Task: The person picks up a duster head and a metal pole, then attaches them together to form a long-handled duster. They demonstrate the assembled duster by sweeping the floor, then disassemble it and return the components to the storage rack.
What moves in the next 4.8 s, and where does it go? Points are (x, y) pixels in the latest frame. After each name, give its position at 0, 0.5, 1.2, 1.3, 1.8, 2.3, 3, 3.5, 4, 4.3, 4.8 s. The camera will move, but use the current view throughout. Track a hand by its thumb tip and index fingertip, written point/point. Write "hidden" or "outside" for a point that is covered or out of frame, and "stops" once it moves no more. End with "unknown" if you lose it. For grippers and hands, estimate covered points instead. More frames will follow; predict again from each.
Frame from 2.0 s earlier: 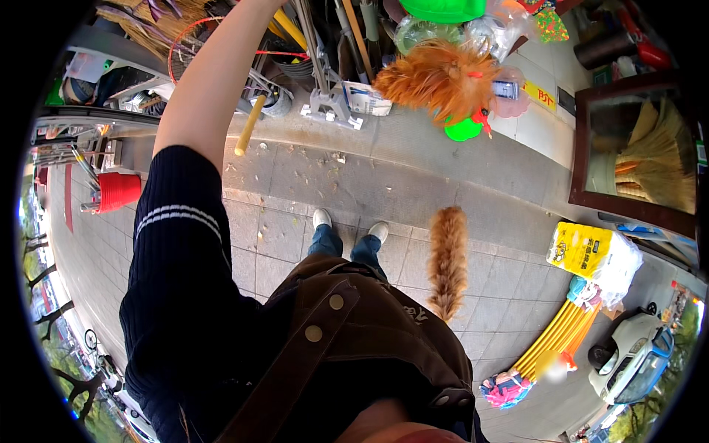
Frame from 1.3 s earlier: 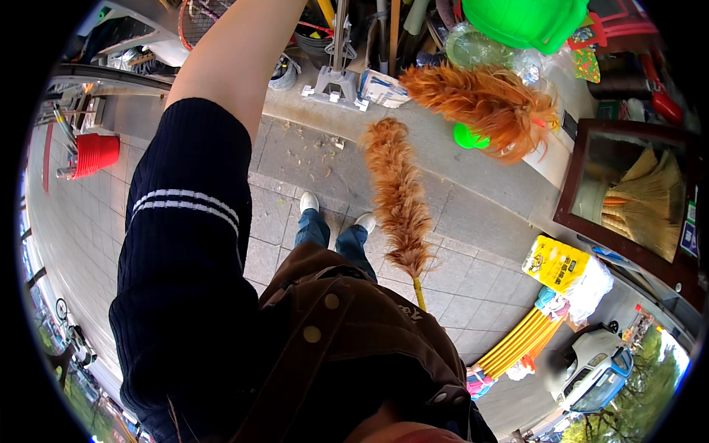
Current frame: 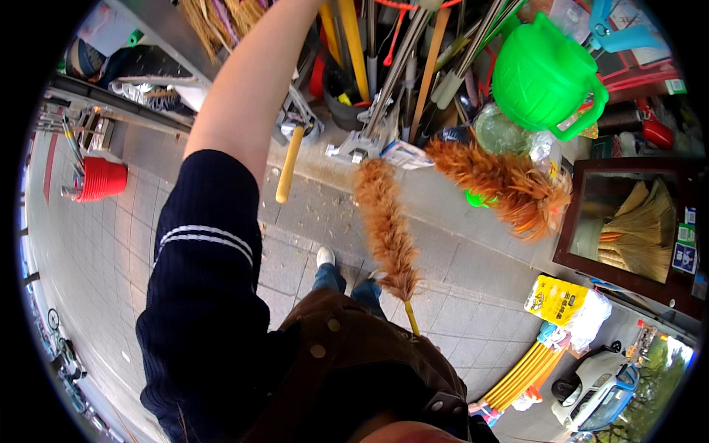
tan feather duster with pink and yellow handle: (388, 233) (392, 240) (403, 235) (396, 232) (420, 186) (428, 158) (422, 122) (405, 62) (357, 57) (341, 54) (354, 55)
orange badminton racket: (412, 3) (431, 14) (447, 20) (428, 12) outside (499, 118) (565, 94) (651, 78) hidden hidden hidden
left hand: outside (379, 16)/(379, 17) (395, 19)/(397, 18) (376, 20)/(378, 22) outside (419, 63)/(416, 59) (491, 83)/(489, 77) outside outside outside outside
right hand: (417, 346)/(420, 339) (408, 349)/(407, 342) (396, 347)/(402, 339) (399, 339)/(406, 327) (460, 220)/(447, 212) (433, 117)/(425, 121) (584, 153)/(550, 122) (678, 147)/(666, 137) unknown

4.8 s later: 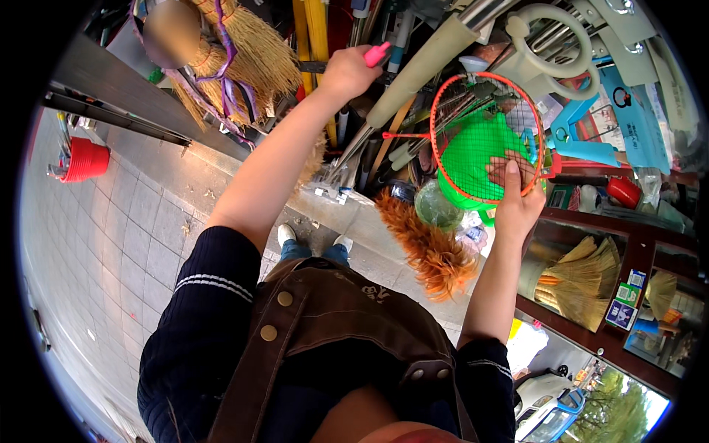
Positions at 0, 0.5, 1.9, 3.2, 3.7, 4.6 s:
tan feather duster with pink and yellow handle: (311, 155) (301, 178) (295, 163) (294, 164) (294, 168) (280, 166)
orange badminton racket: (486, 137) (499, 95) (384, 27) (425, 33) (414, 40) (370, 48)
left hand: (381, 72)/(376, 57) (373, 79)/(366, 64) (339, 96)/(338, 75) (354, 98)/(352, 80) (352, 104)/(349, 85) (325, 91)/(322, 61)
right hand: (515, 163)/(509, 154) (538, 126)/(531, 116) outside outside outside (434, 110)/(427, 105)

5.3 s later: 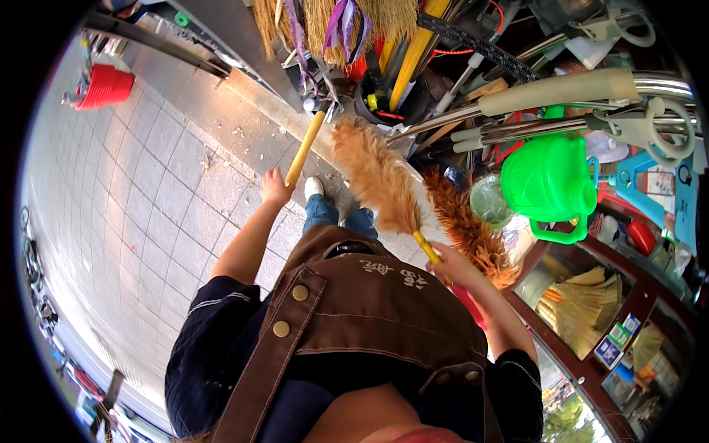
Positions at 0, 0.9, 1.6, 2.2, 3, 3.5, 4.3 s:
tan feather duster with pink and yellow handle: (381, 181) (359, 162) (361, 163) (321, 194) (346, 158) (375, 201) (392, 218)
tool with light wooden handle: (306, 146) hidden (340, 64) (339, 59) (337, 53) stops
left hand: (296, 181)/(283, 167) (340, 45)/(334, 38) (329, 52)/(318, 37) (323, 128)/(322, 116) (286, 220)/(286, 213) (278, 242)/(276, 234) (291, 233)/(287, 220)
right hand: (430, 267)/(429, 239) (376, 246)/(382, 226) (378, 240)/(383, 223) (355, 245)/(355, 231) (340, 213)/(339, 216) (397, 256)/(394, 256) (408, 272)/(407, 266)

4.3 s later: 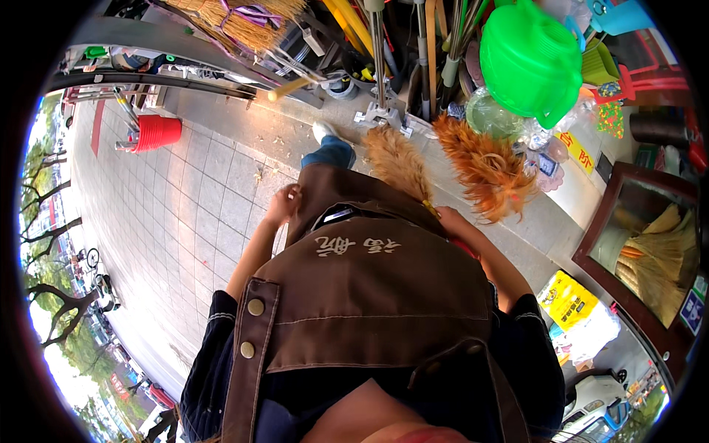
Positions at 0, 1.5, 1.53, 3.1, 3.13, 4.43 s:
tan feather duster with pink and yellow handle: (398, 165) (361, 156) (361, 156) (434, 233) (420, 229) (463, 251)
tool with light wooden handle: (288, 87) (315, 42) (315, 42) hidden hidden (303, 40)
left hand: (300, 193)/(297, 184) (300, 41)/(293, 39) (301, 41)/(294, 39) (309, 245)/(310, 237) (306, 249)/(307, 242) (471, 203)/(463, 172)
right hand: (428, 220)/(430, 216) (381, 223)/(384, 217) (381, 222)/(384, 217) (426, 299)/(428, 299) (421, 297)/(423, 298) (467, 327)/(472, 318)

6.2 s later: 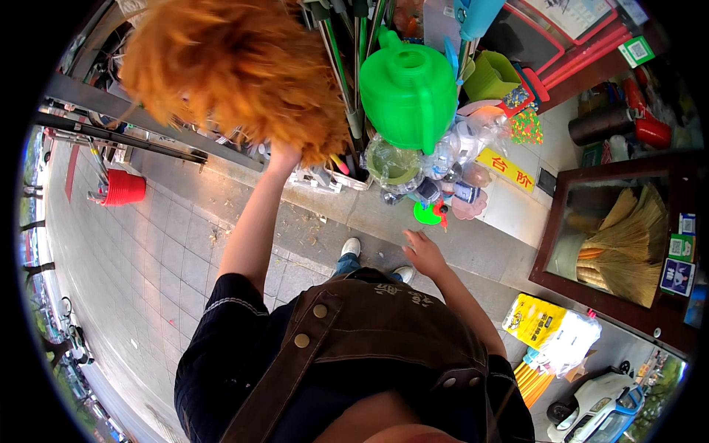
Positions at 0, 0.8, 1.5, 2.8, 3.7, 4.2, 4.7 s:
reddish-brown feather duster: (238, 72) (323, 90) (345, 122) (345, 122) (345, 122) hidden hidden
white jug wrapped in clear plastic: hidden hidden (478, 132) (483, 150) (598, 192) (628, 174) (629, 125)
left hand: (307, 140)/(304, 128) (302, 94)/(313, 89) (313, 162)/(315, 158) (494, 173)/(504, 143) (636, 182)/(632, 182) (652, 164)/(650, 165) (642, 121)/(642, 137)
right hand: (406, 250)/(407, 234) (420, 299)/(422, 293) (423, 275)/(426, 270) (503, 296)/(502, 292) (600, 191)/(611, 181) (645, 177)/(643, 164) (643, 113)/(642, 114)

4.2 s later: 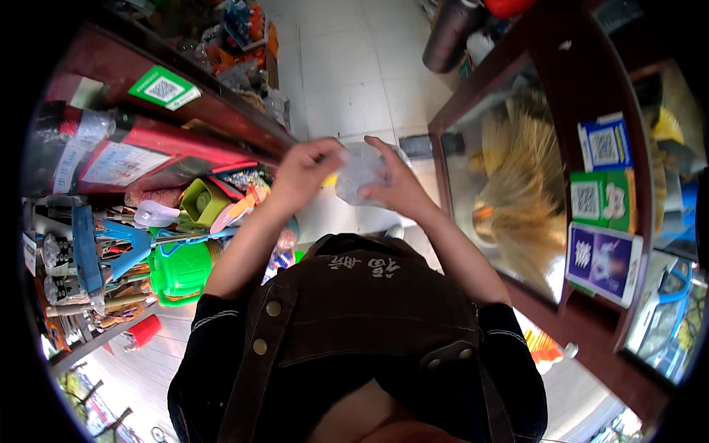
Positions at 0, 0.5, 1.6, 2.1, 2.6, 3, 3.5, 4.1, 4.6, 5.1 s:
white jug wrapped in clear plastic: (363, 173) (398, 46) outside outside hidden hidden hidden hidden hidden hidden
left hand: (342, 162)/(345, 162) (380, 38)/(404, 58) outside outside unknown
right hand: (366, 177)/(364, 148) (395, 12)/(394, 15) outside outside unknown

